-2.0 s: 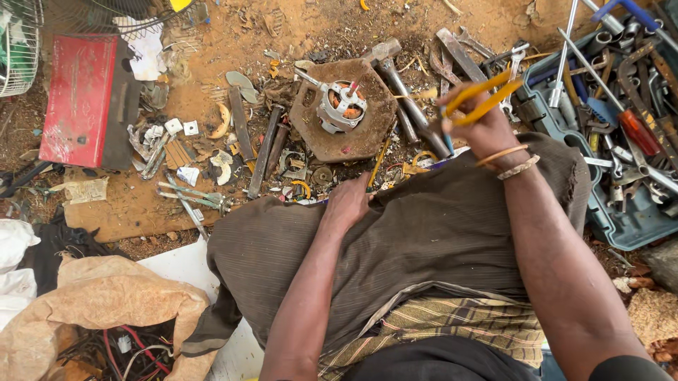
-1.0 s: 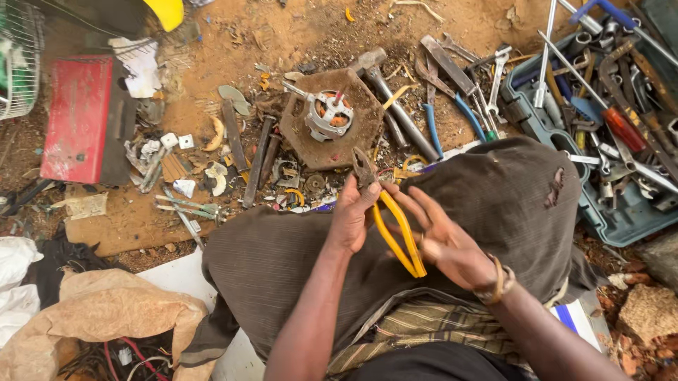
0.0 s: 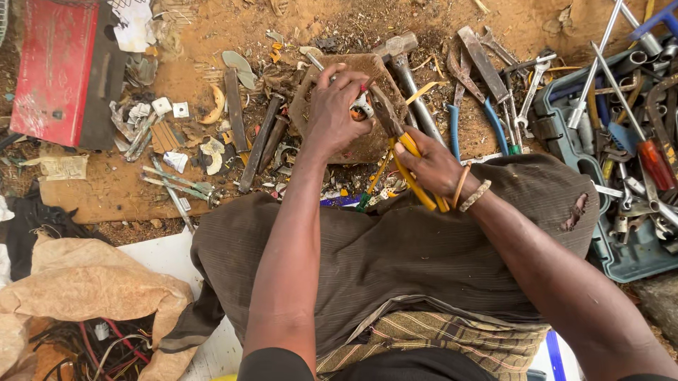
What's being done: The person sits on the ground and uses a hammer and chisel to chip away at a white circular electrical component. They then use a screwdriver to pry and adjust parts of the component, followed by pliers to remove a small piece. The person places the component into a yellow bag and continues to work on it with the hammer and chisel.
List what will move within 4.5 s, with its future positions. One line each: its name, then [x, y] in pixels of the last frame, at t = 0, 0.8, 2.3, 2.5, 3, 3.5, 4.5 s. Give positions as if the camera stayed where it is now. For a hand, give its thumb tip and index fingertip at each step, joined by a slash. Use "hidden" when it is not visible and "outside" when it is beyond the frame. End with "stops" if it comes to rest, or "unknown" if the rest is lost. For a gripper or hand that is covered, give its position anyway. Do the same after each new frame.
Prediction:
yellow-handled pliers: [407, 153] [417, 224] [493, 97] [489, 86] [476, 102] [476, 96] [476, 96]
left hand: [371, 128]/[366, 82] [373, 128]/[359, 75] [359, 116]/[337, 85] [378, 93]/[374, 81] [325, 127]/[319, 113] [375, 141]/[332, 85] [326, 115]/[324, 94]
right hand: [397, 150]/[394, 146] [405, 237]/[396, 236] [478, 99]/[484, 90] [469, 97]/[487, 75] [491, 107]/[509, 69] [394, 105]/[407, 78] [336, 161]/[383, 91]

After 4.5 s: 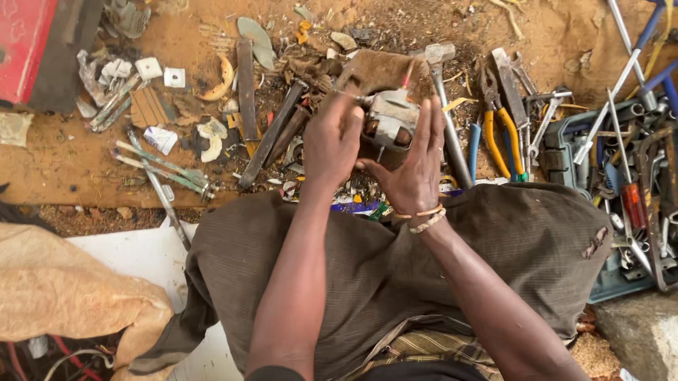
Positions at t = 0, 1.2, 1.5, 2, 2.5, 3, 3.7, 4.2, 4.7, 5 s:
flat steel chisel: [247, 90] [247, 90] [247, 90] [250, 90] [332, 113] [307, 107] [309, 103] [289, 87] [324, 90] [237, 85]
green-handled screwdriver with yellow shaft: [379, 210] [379, 210] [379, 210] [379, 210] [379, 210] [379, 210] [396, 195] [418, 187] [524, 141] [479, 113]
left hand: [354, 115]/[351, 91] [274, 111]/[270, 105] [287, 117]/[269, 110] [250, 111]/[250, 114] [319, 141]/[320, 127] [305, 125]/[317, 123] [314, 126]/[318, 107] [293, 116]/[304, 102] [312, 114]/[329, 113] [240, 127]/[243, 103]
right hand: [357, 167]/[430, 103] [441, 119]/[452, 84] [549, 102]/[553, 97] [463, 131]/[470, 128] [449, 142]/[467, 125] [387, 210]/[403, 196] [385, 188]/[392, 181] [416, 176]/[411, 178] [514, 144]/[509, 142] [325, 184]/[312, 166]

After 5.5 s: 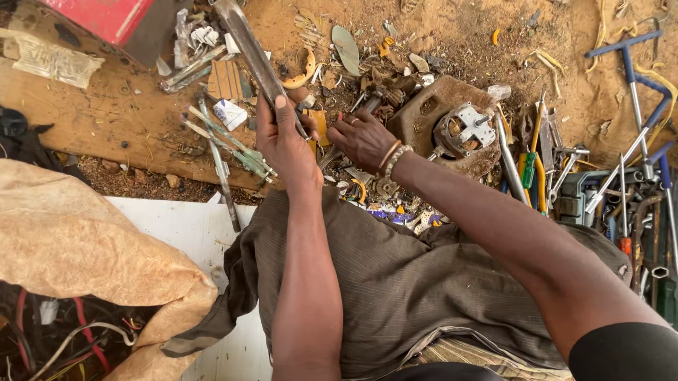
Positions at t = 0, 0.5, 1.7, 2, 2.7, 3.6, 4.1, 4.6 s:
flat steel chisel: [262, 69] [279, 77] [456, 149] [455, 142] [467, 165] [451, 141] [439, 123] [445, 124]
long dark metal bar: [347, 132] [465, 136] [478, 142] [496, 141] [547, 136] [556, 155] [523, 171] hidden
left hand: [281, 99]/[271, 77] [280, 113]/[301, 108] [470, 171]/[470, 180] [471, 170]/[475, 178] [494, 192]/[491, 193] [406, 125]/[423, 117] [420, 110]/[421, 98] [428, 109]/[429, 100]
right hand: [341, 142]/[335, 135] [455, 147]/[451, 132] [489, 180]/[498, 183] outside/[663, 166] [545, 195]/[553, 186] [558, 210]/[550, 210] [525, 227]/[527, 218] outside

